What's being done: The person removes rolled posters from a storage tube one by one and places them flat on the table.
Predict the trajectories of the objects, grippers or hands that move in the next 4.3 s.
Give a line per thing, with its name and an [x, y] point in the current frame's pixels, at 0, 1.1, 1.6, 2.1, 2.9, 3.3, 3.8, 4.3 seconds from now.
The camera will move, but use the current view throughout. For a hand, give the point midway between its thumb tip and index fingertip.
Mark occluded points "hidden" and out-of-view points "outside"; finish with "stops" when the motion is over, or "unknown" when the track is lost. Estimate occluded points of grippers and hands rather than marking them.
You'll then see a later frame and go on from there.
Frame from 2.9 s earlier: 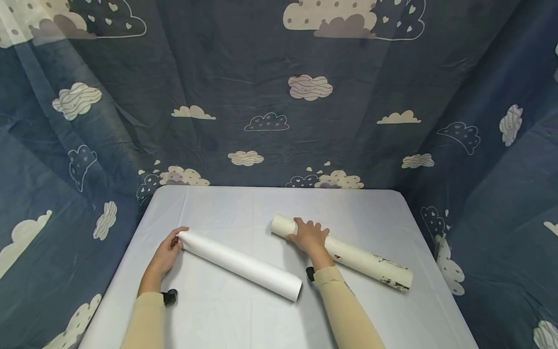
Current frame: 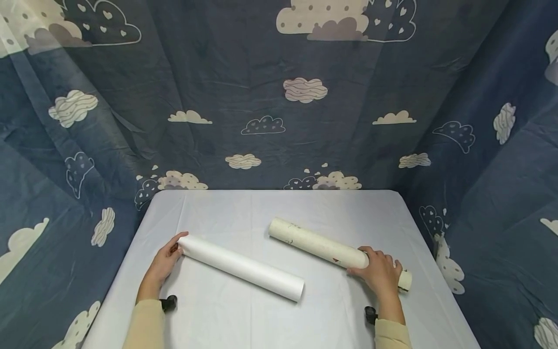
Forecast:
cream floral storage tube: [339, 254] [315, 234] [304, 225] [294, 217] [284, 211] stops
racing poster with white back: [241, 268] [241, 267] [241, 267] [241, 268] [241, 267] [248, 259] [262, 247] [280, 246]
right hand: [360, 258] [337, 236] [328, 226] [319, 219] [309, 211] [309, 207] [305, 217] [302, 241]

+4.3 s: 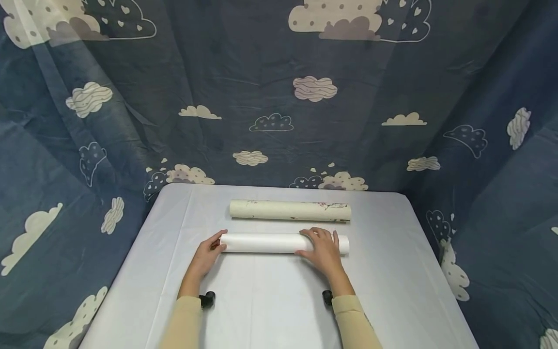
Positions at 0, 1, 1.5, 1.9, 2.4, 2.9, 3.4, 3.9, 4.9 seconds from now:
racing poster with white back: [284, 243] [284, 244] [284, 242] [280, 246] [281, 254] [283, 256] [285, 257] stops
left hand: [234, 235] [270, 244] [270, 244] [270, 254] [281, 262] [294, 265] [302, 266] [300, 259] [302, 267]
right hand: [306, 240] [306, 240] [308, 235] [309, 237] [304, 230] [298, 227] [299, 229] [300, 237] [309, 238]

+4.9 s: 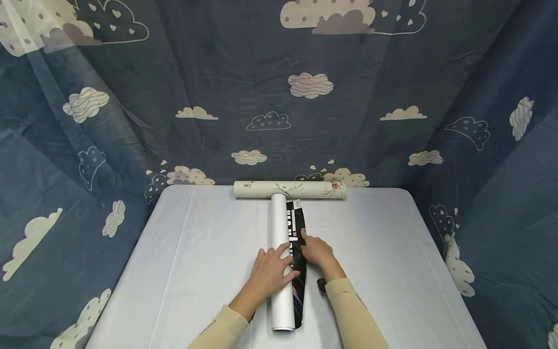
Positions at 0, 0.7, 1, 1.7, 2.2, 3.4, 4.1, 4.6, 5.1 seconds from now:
left hand: [303, 266] [303, 265] [303, 267] [300, 265] [302, 267] [296, 262] [295, 261] stops
right hand: [310, 236] [320, 237] [321, 236] [324, 236] [325, 236] [328, 235] stops

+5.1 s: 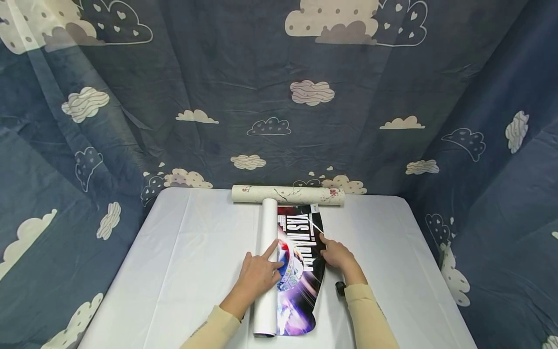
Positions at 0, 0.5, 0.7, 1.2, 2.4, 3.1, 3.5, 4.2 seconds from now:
left hand: [288, 266] [289, 267] [286, 265] [287, 265] [281, 261] [280, 264] [275, 263] [275, 261]
right hand: [328, 241] [329, 241] [329, 241] [330, 241] [336, 241] [339, 240] [340, 240] [345, 241]

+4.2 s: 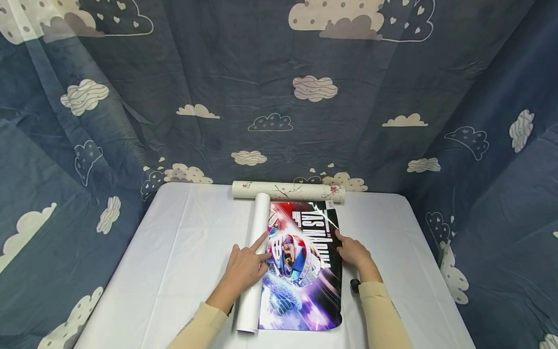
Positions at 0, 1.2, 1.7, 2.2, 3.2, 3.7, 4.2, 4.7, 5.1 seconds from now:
left hand: [276, 258] [274, 257] [271, 257] [270, 256] [267, 257] [264, 257] [260, 257] [260, 255] [257, 252]
right hand: [345, 238] [349, 238] [352, 239] [355, 239] [358, 240] [359, 240] [361, 240] stops

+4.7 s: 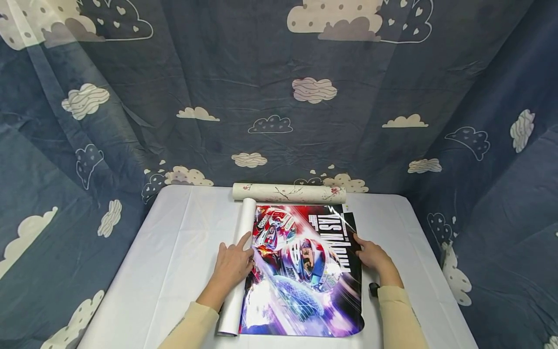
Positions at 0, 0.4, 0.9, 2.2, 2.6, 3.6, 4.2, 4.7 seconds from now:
left hand: [261, 257] [258, 254] [256, 254] [249, 258] [249, 257] [242, 253] [239, 252] [234, 244]
right hand: [364, 242] [366, 243] [368, 243] [370, 243] [372, 244] [375, 245] [378, 246] [381, 248]

